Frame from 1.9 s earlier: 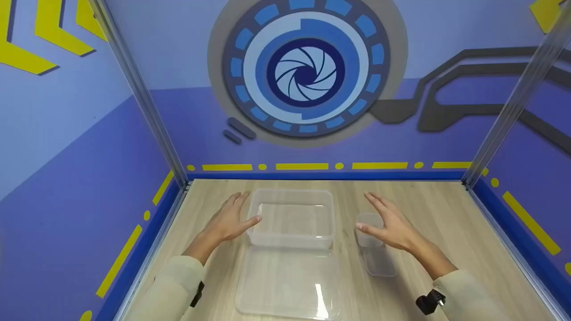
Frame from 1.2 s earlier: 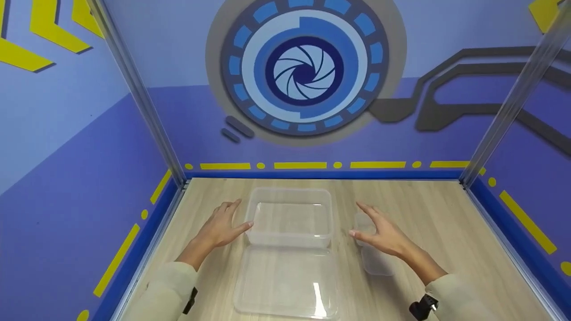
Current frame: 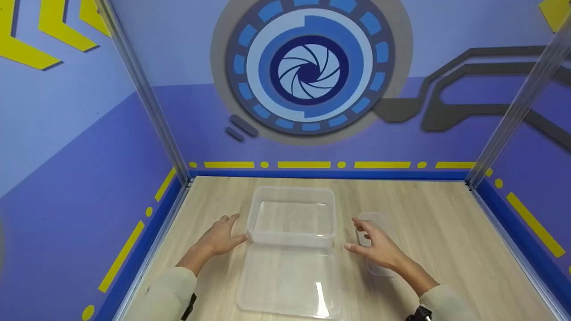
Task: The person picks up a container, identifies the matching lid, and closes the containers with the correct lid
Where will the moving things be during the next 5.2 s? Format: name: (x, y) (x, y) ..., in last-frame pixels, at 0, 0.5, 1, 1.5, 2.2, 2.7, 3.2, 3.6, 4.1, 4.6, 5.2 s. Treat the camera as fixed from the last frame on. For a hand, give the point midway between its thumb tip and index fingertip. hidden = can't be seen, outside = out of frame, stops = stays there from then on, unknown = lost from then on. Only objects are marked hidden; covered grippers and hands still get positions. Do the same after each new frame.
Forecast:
left hand: (247, 227) (244, 237) (249, 247) (251, 253) (250, 255) stops
right hand: (351, 233) (348, 239) (345, 246) (344, 253) (341, 263) stops

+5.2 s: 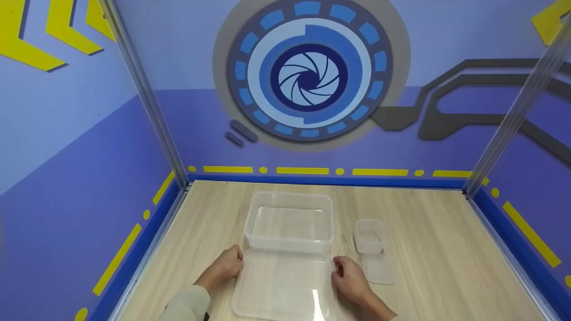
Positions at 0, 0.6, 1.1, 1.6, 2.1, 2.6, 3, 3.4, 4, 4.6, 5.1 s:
large clear plastic lid: (285, 286) (285, 287) (286, 286) (285, 287) (286, 285) (286, 281) (285, 277) (284, 276) (285, 268) (286, 254) (287, 239)
left hand: (245, 263) (245, 263) (246, 264) (245, 263) (245, 263) (242, 261) (240, 259) (240, 257) (242, 246) (244, 229) (244, 217)
right hand: (336, 269) (338, 273) (340, 276) (339, 275) (338, 272) (337, 267) (336, 265) (336, 265) (338, 257) (338, 246) (337, 233)

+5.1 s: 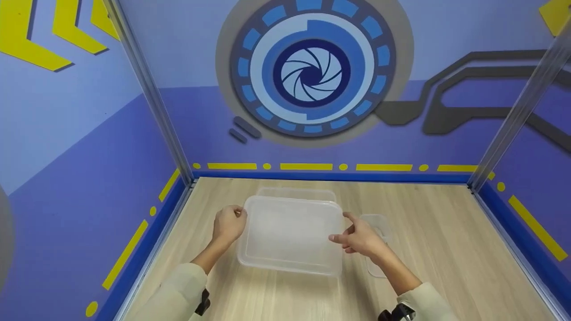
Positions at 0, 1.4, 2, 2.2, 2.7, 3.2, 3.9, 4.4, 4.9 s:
large clear plastic lid: (291, 235) (295, 203) (296, 197) (296, 193) (296, 193) (296, 192) (299, 195) (303, 197) (302, 201)
left hand: (248, 213) (248, 189) (248, 186) (247, 184) (246, 189) (248, 189) (249, 196) (254, 201) (254, 205)
right hand: (341, 228) (347, 198) (350, 194) (349, 194) (346, 193) (346, 193) (352, 198) (354, 202) (356, 210)

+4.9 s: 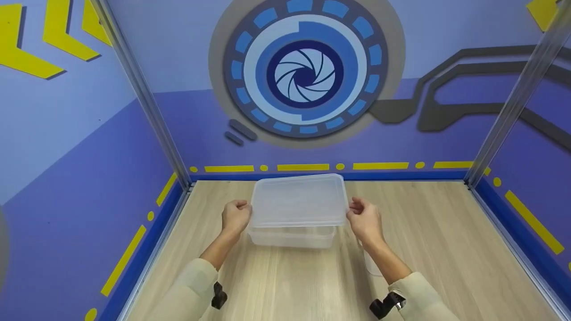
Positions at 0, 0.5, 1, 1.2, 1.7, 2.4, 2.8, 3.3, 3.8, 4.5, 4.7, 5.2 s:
large clear plastic lid: (299, 202) (299, 203) (297, 202) (296, 201) (296, 200) (292, 204) (292, 206) (292, 208) stops
right hand: (353, 209) (351, 214) (348, 211) (346, 211) (344, 210) (339, 213) (338, 214) (337, 217) stops

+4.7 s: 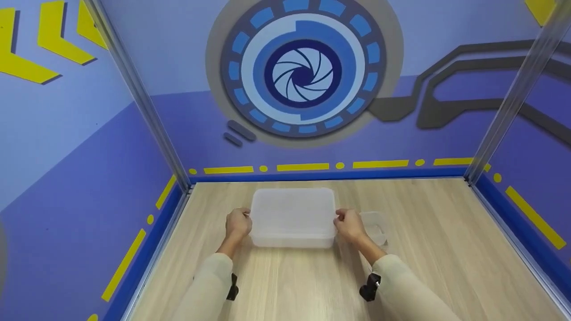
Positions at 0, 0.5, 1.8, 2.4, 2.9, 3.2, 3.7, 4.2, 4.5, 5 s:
left hand: (251, 217) (252, 217) (252, 219) (256, 215) (287, 208) (303, 208) (313, 206) (329, 214) (335, 219) (344, 226)
right hand: (339, 219) (338, 220) (338, 219) (340, 220) (339, 217) (343, 213) (351, 213) (362, 216) (366, 219) (369, 224)

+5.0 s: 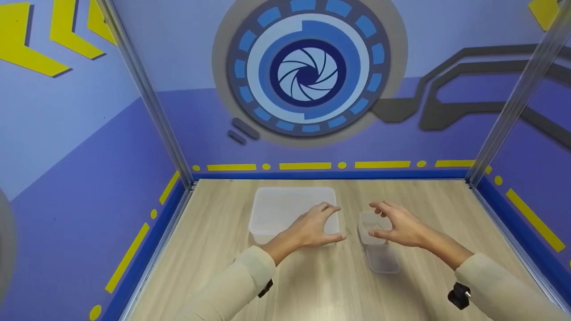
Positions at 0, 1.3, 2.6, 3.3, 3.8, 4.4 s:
left hand: (346, 224) (365, 252) (372, 262) stops
right hand: (370, 222) (387, 250) (389, 262) (385, 265) stops

